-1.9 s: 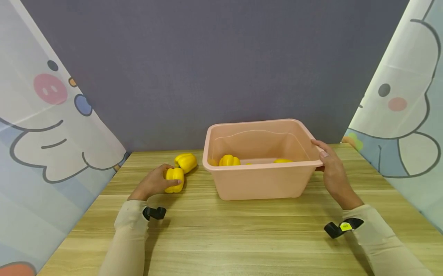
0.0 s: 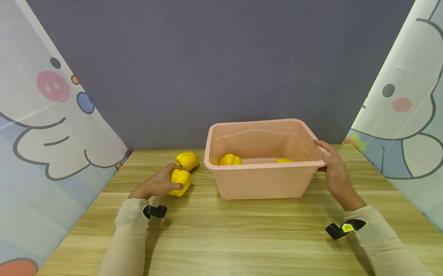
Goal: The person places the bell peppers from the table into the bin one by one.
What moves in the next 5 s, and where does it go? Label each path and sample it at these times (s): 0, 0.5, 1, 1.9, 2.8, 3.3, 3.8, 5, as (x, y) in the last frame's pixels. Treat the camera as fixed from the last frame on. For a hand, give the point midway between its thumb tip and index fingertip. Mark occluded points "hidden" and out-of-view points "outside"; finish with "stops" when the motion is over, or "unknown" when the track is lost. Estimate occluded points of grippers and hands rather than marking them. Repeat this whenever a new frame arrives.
yellow bell pepper: (180, 182) (182, 177) (182, 168) (184, 158) (191, 143) (199, 140) (206, 139) (223, 134)
left hand: (179, 180) (180, 175) (180, 167) (182, 160) (188, 142) (197, 136) (206, 135) (224, 131)

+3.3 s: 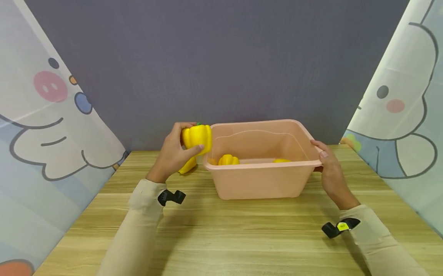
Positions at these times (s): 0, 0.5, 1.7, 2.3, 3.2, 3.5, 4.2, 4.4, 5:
yellow bell pepper: (197, 140) (204, 139) (221, 134) (230, 137) (241, 132) (248, 134) (258, 136) (260, 136) (268, 137)
left hand: (195, 136) (204, 135) (223, 131) (233, 135) (245, 130) (252, 132) (264, 134) (267, 133) (274, 135)

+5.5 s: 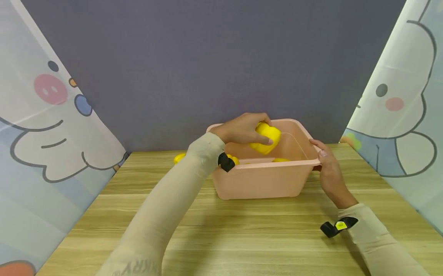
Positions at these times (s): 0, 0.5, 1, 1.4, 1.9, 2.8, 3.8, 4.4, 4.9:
yellow bell pepper: (267, 138) (269, 144) (279, 156) stops
left hand: (273, 135) (275, 131) (264, 125) (248, 124) (223, 127) (193, 147) (188, 154) (185, 158) (183, 162)

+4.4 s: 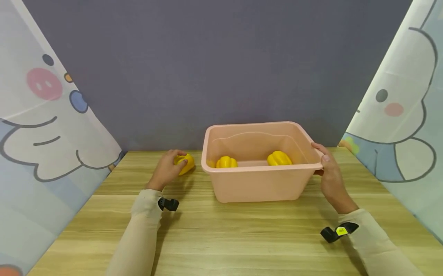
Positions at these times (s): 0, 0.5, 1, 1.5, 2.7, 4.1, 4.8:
left hand: (183, 158) (181, 163) (180, 163) (181, 167) (184, 169) (186, 163) (185, 158)

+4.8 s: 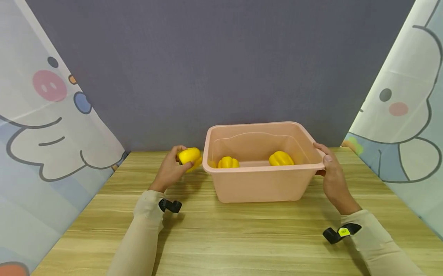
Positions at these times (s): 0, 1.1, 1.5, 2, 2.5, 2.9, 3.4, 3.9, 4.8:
yellow bell pepper: (190, 158) (189, 149) (187, 147) (187, 144) (192, 142) (196, 143) (200, 142) (207, 144) (218, 146)
left hand: (187, 158) (183, 147) (181, 144) (180, 141) (185, 139) (190, 140) (194, 141) (201, 142) (214, 143)

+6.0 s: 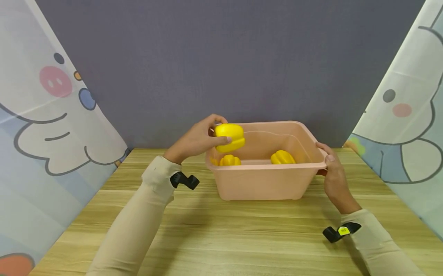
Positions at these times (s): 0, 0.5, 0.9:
yellow bell pepper: (230, 137) (235, 136) (240, 134)
left hand: (228, 132) (234, 131) (240, 130)

